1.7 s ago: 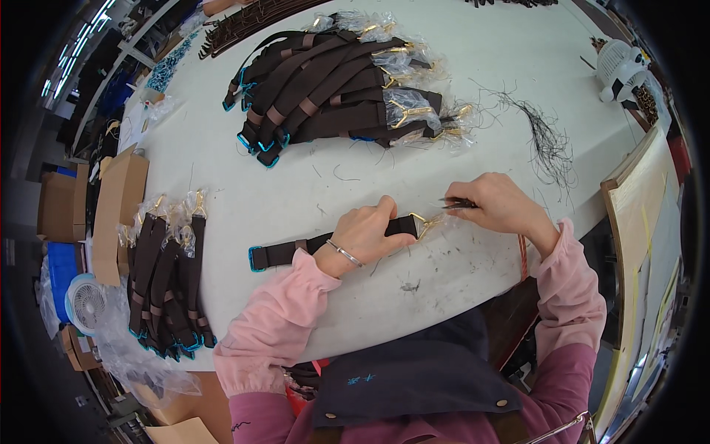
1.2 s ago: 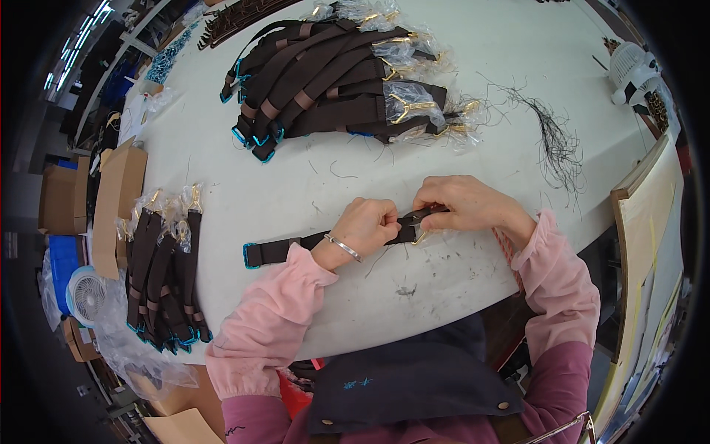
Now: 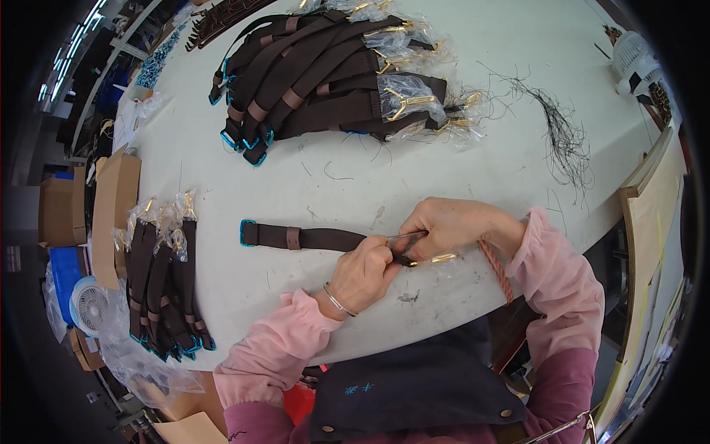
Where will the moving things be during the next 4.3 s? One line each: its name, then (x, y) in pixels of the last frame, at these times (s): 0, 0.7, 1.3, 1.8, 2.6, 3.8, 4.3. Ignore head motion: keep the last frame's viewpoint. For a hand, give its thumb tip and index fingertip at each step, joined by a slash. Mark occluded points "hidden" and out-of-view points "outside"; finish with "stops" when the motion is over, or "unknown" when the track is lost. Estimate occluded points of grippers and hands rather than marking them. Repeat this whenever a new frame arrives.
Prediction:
dark brown strap with blue buckle and gold clasp: (342, 240) (332, 239) (327, 237) (328, 238) (327, 238) (359, 239) (361, 237)
black thread snips: (410, 238) (446, 190) (427, 214) (422, 220) (416, 221) (457, 227) (431, 234)
left hand: (397, 265)/(386, 254) (400, 245)/(390, 227) (395, 228)/(393, 224) (396, 221)/(393, 219) (393, 219)/(389, 218) (403, 229)/(403, 215) (408, 226)/(407, 221)
right hand: (411, 253)/(402, 252) (439, 206)/(448, 187) (434, 224)/(428, 212) (428, 226)/(427, 218) (425, 228)/(420, 218) (463, 229)/(451, 212) (433, 248)/(447, 240)

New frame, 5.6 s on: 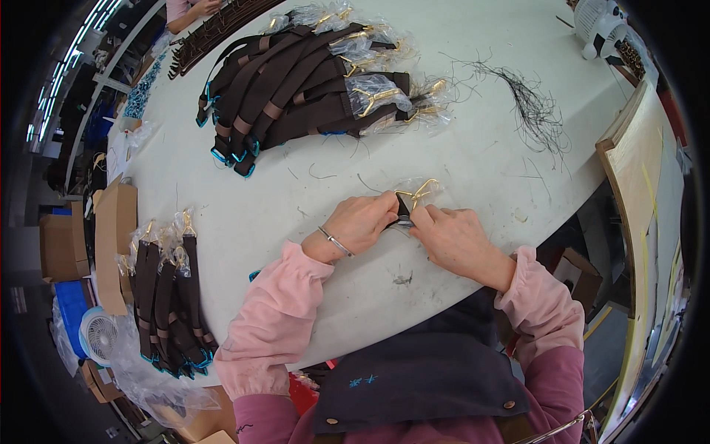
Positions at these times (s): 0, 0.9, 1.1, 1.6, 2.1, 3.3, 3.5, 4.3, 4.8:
dark brown strap with blue buckle and gold clasp: (353, 230) (352, 223) (348, 227) (326, 228) (323, 228) (321, 228) (322, 227) (320, 226) (343, 223)
black thread snips: (409, 223) (423, 198) (427, 186) (424, 197) (406, 193) (404, 191) (404, 193) (400, 194) (426, 184)
left hand: (391, 215)/(388, 212) (352, 219)/(354, 211) (355, 217)/(356, 210) (376, 210)/(378, 208) (379, 201)/(379, 201) (373, 214)/(371, 207) (373, 213)/(372, 210) (373, 197)/(374, 194) (379, 196)/(372, 191)
right hand: (414, 233)/(426, 224) (417, 201)/(426, 186) (424, 199)/(432, 186) (425, 203)/(424, 184) (414, 202)/(419, 188) (410, 204)/(414, 190) (409, 204)/(413, 190) (411, 198)/(414, 189) (428, 195)/(435, 179)

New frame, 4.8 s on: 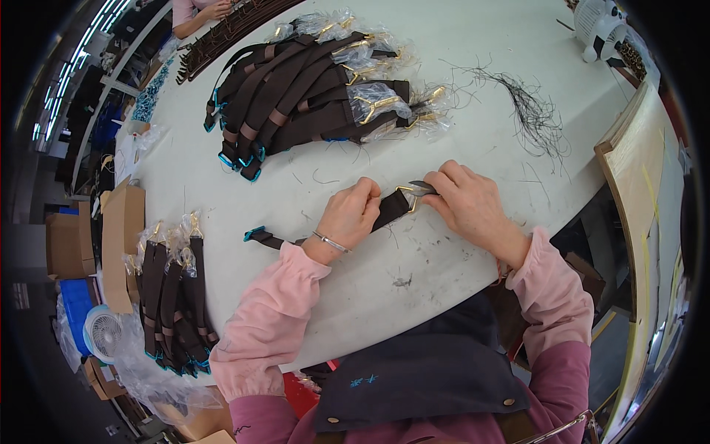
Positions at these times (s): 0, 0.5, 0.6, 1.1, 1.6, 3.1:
black thread snips: (425, 189) (423, 215) (419, 214) (414, 211) (410, 207) (433, 199)
left hand: (380, 200)/(372, 195) (395, 215)/(387, 209) (393, 210)/(388, 207) (392, 205)/(389, 201) (391, 200)/(386, 197) (393, 182)/(387, 190)
right hand: (427, 200)/(433, 184) (423, 227)/(433, 213) (419, 227)/(431, 215) (417, 223)/(429, 216) (420, 217)/(425, 213) (418, 207)/(432, 184)

